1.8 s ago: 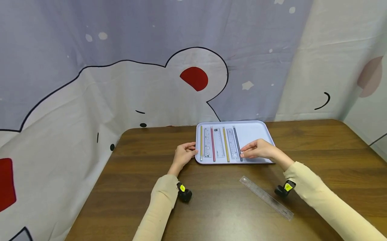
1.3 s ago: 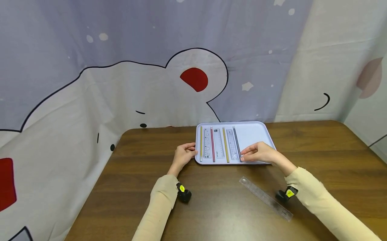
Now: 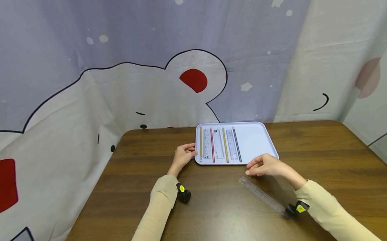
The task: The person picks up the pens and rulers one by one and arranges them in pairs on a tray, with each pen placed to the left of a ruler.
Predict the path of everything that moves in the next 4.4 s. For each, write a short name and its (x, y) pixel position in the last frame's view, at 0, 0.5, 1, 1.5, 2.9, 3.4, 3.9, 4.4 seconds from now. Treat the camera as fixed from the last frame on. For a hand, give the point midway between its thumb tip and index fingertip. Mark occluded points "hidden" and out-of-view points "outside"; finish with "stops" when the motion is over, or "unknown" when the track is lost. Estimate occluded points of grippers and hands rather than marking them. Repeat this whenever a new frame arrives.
right hand: (244, 171) (249, 175) (251, 181) (254, 186) (254, 191) (254, 191) (254, 190) (255, 187)

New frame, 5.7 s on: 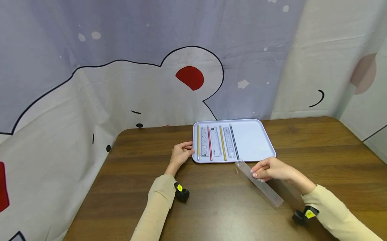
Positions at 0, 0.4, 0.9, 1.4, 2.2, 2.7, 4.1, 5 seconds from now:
clear plastic ruler: (259, 183) (257, 177) (254, 172) (253, 167) (249, 160) (248, 156) (244, 145) (244, 142)
right hand: (249, 174) (247, 169) (245, 165) (244, 160) (241, 152) (239, 148) (237, 139) (238, 136)

